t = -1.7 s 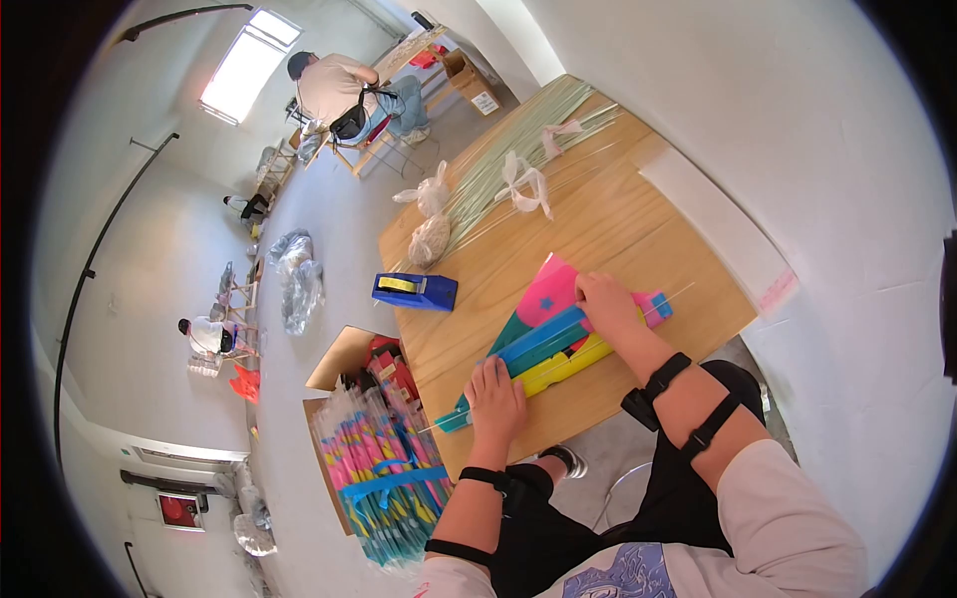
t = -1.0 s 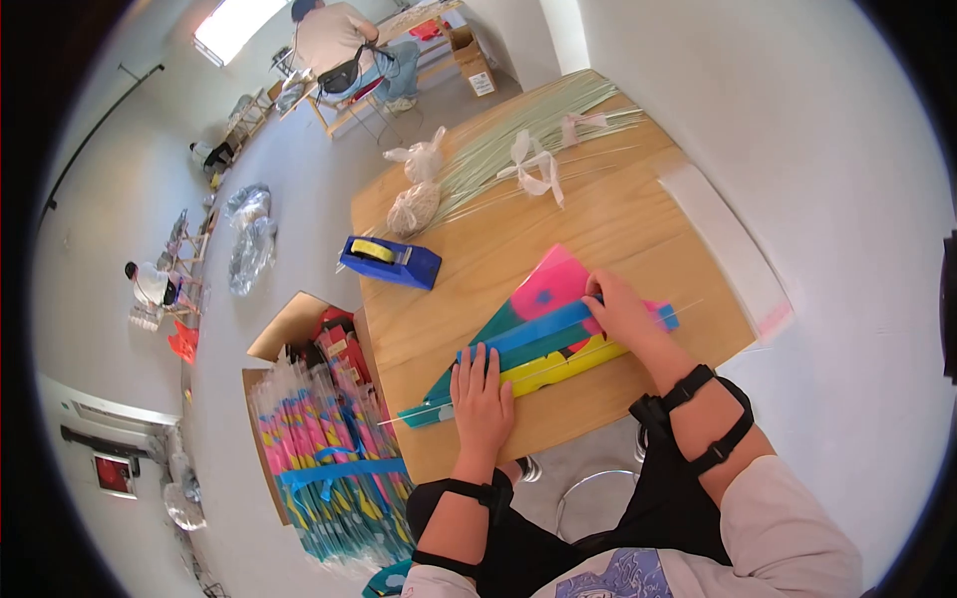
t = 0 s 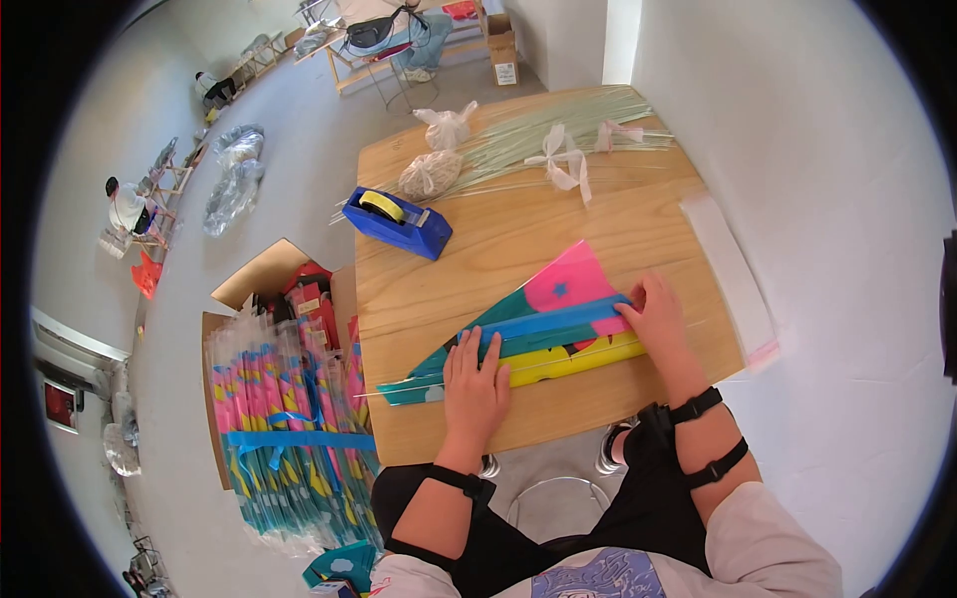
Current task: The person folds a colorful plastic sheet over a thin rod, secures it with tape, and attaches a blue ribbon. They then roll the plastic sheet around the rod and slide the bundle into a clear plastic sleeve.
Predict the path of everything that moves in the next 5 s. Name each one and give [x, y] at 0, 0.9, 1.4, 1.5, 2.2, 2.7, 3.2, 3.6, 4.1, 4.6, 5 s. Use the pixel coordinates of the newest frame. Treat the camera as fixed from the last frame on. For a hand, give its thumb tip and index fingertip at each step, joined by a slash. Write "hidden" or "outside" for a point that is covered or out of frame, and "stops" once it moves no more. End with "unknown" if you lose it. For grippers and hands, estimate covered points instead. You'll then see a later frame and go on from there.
right hand: [619, 307]/[637, 295] [620, 311]/[615, 293] [560, 368]/[550, 338] [568, 356]/[561, 329] [587, 347]/[579, 317] [557, 360]/[557, 329] [594, 338]/[595, 317] [597, 343]/[601, 318] [600, 340]/[610, 314] [607, 361]/[601, 329] [612, 326]/[613, 303]

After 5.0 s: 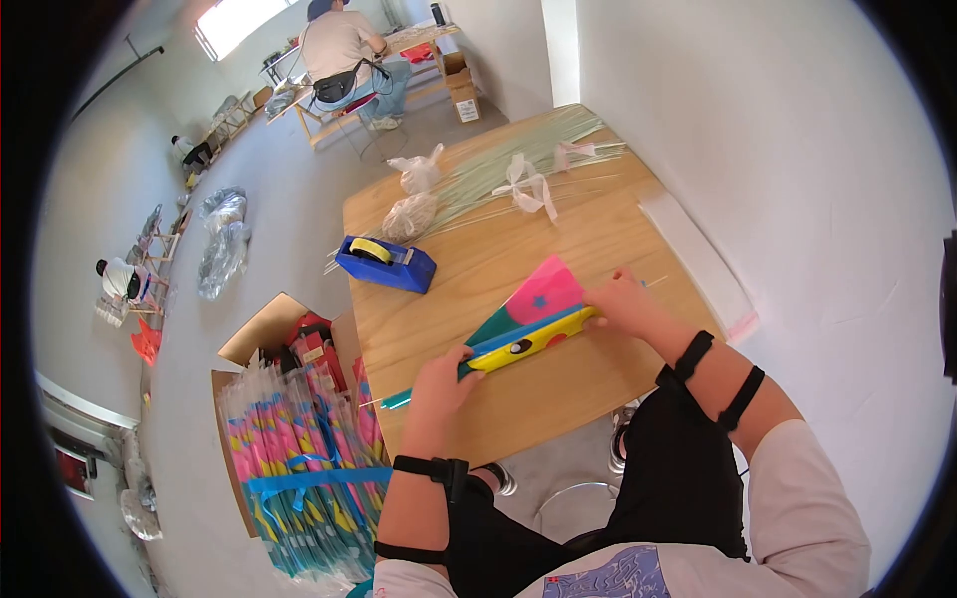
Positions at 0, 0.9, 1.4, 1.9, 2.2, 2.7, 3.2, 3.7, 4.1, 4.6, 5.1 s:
colorful plastic kite sheet with rod and blue ribbon: [520, 339] [513, 335] [513, 335] [517, 332] [509, 333] [502, 326] [505, 328] [516, 373] [515, 389] stops
left hand: [481, 379]/[470, 354] [467, 350]/[465, 347] [491, 368]/[492, 346] [500, 353]/[503, 330] [492, 355]/[494, 338] [485, 344]/[479, 321] [519, 357]/[507, 317] [542, 406]/[524, 366] [553, 416]/[524, 378] [549, 415]/[522, 380] [567, 429]/[544, 380]
right hand: [591, 326]/[588, 305] [560, 336]/[552, 310] [577, 342]/[570, 297] [569, 335]/[554, 309] [564, 320]/[560, 311] [550, 300]/[547, 293] [539, 340]/[534, 307] [547, 397]/[539, 344] [552, 402]/[544, 357] [560, 394]/[553, 349] [561, 395]/[555, 349]

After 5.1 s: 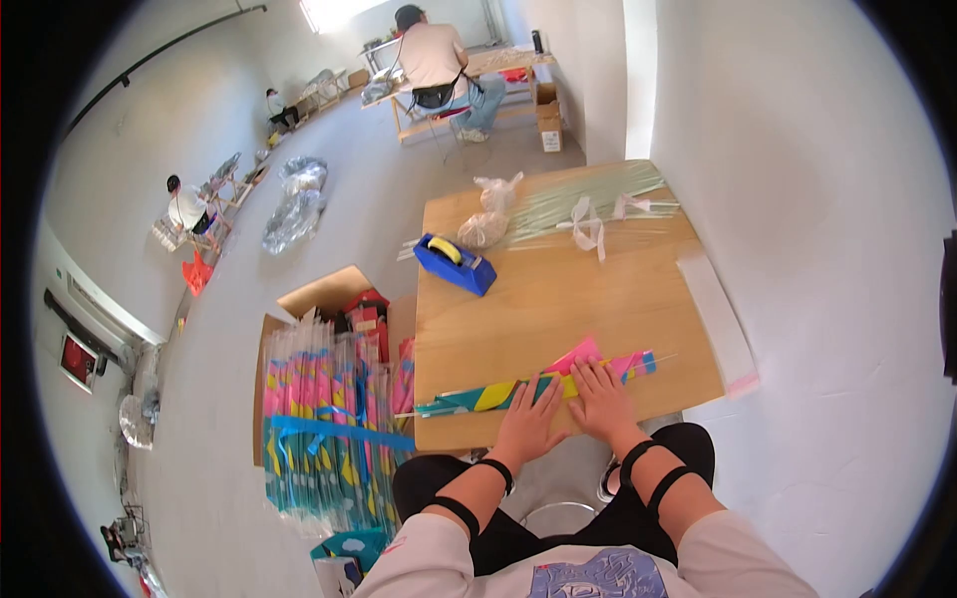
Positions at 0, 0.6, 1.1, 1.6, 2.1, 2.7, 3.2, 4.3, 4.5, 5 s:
colorful plastic kite sheet with rod and blue ribbon: [538, 387] [531, 390] [529, 390] [528, 389] [530, 390] [530, 391] [541, 385] [556, 381] [560, 376] [561, 361]
right hand: [572, 403]/[577, 364] [573, 416]/[567, 377] outside/[795, 586] [732, 517]/[720, 498] outside/[458, 597] outside [591, 470]/[573, 483] [583, 386]/[578, 369] [592, 376]/[586, 362] [597, 376]/[597, 370]

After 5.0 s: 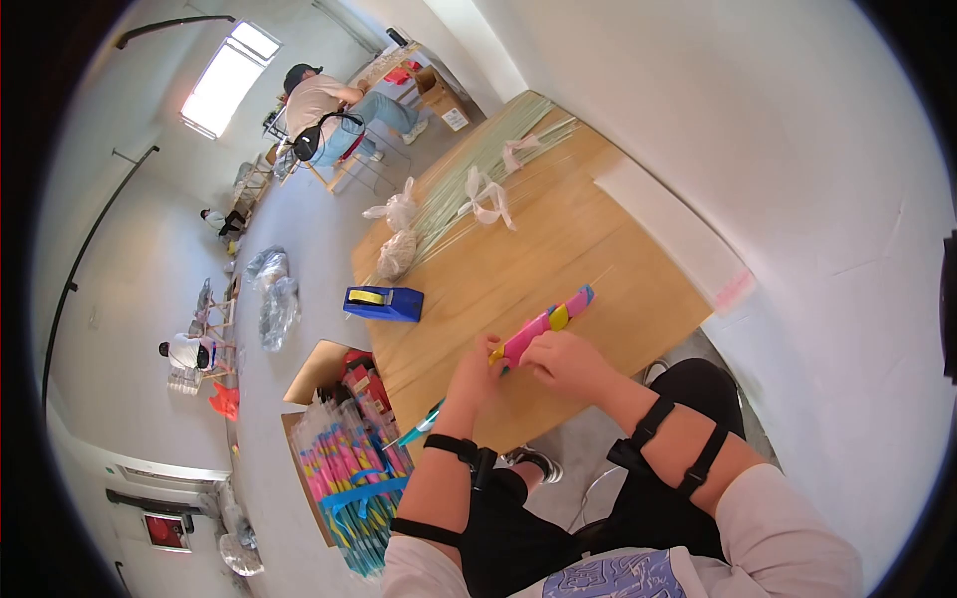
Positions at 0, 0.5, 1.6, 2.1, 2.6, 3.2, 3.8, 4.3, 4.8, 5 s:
colorful plastic kite sheet with rod and blue ribbon: [498, 362] [499, 354] [495, 356] [434, 418] [411, 440] [393, 454] [384, 513] [380, 534] [386, 536] [393, 533]
left hand: [507, 360]/[497, 342] [506, 355]/[498, 341] [506, 361]/[508, 337] [463, 418]/[471, 400] [494, 518]/[479, 501] [458, 511]/[459, 495] [305, 490]/[301, 466] [257, 509]/[266, 500] [262, 515]/[268, 497] [277, 511]/[271, 495]
right hand: [536, 364]/[532, 359] [529, 375]/[519, 363] [537, 353]/[521, 330] [510, 398]/[513, 393] [484, 520]/[486, 509] [489, 538]/[486, 522] [509, 553]/[509, 539] [526, 556]/[529, 539] [535, 555]/[540, 534] [544, 554]/[549, 534]

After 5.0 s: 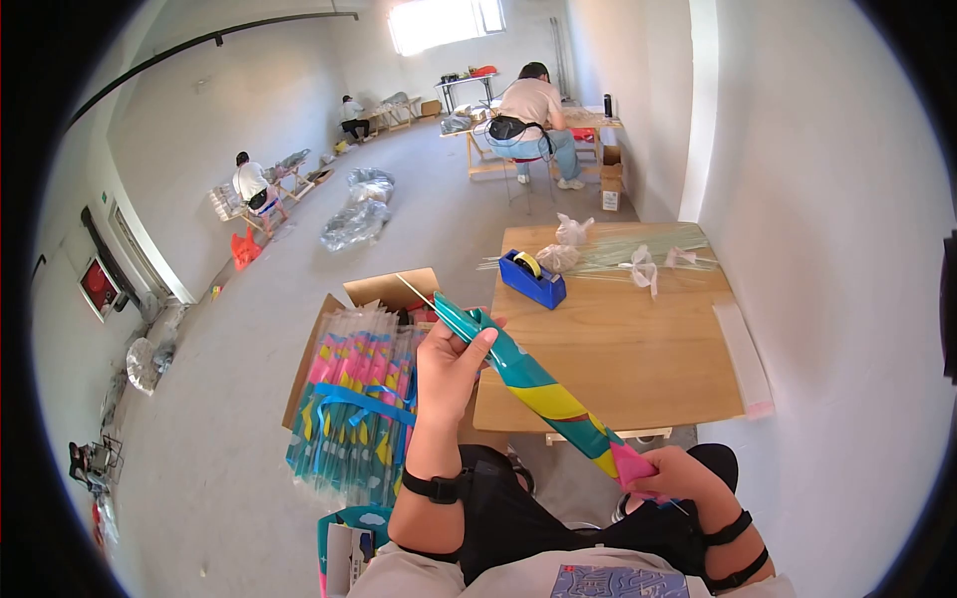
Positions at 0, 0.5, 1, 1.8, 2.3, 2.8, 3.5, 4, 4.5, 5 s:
colorful plastic kite sheet with rod and blue ribbon: [559, 407] [560, 401] [589, 373] [595, 381] [601, 374] [626, 380] [626, 393] [619, 361] [568, 389] [579, 402]
left hand: [486, 327]/[484, 313] [495, 321]/[492, 308] [618, 433]/[625, 420] [613, 424]/[617, 417] [618, 426]/[624, 416] [622, 434]/[621, 424] [627, 439]/[619, 436] [625, 431]/[614, 403] [607, 419]/[608, 417] [600, 404]/[602, 406]
right hand: [629, 487]/[630, 478] [639, 491]/[633, 487] [629, 468]/[625, 455] [638, 447]/[641, 417] [641, 435]/[640, 428] [634, 441]/[633, 431] [634, 447]/[628, 438] [634, 437]/[628, 421] [633, 442]/[624, 418] [625, 435]/[622, 409]

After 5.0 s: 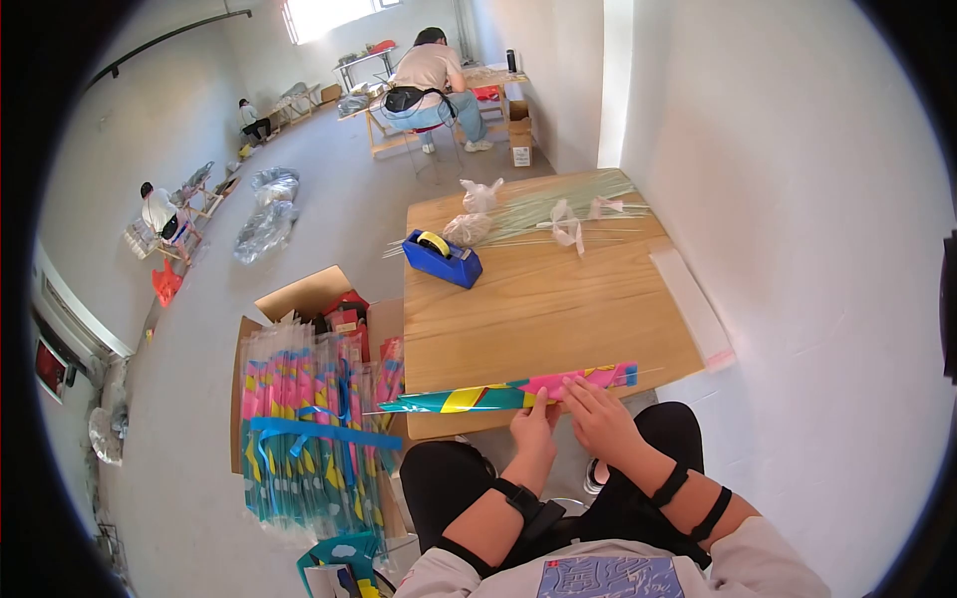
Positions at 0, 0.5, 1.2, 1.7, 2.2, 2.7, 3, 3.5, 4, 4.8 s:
colorful plastic kite sheet with rod and blue ribbon: [516, 393] [522, 376] [521, 376] [520, 372] [513, 373] [507, 376] [504, 378] [503, 374] [589, 318] [561, 343]
left hand: [541, 389]/[543, 390] [547, 369]/[548, 375] [540, 389]/[532, 357] [542, 384]/[533, 354] [564, 402]/[554, 369] [556, 391]/[551, 370] [547, 382]/[547, 372] [554, 380]/[551, 379] [592, 414]/[585, 399] [589, 381]/[591, 376]
right hand: [575, 423]/[565, 396] [575, 397]/[567, 368] [565, 409]/[564, 371] [560, 405]/[563, 368] [568, 402]/[563, 368] [570, 386]/[561, 367] [567, 376]/[561, 370] [572, 379]/[570, 375] [638, 381]/[637, 378] [611, 393]/[607, 386]

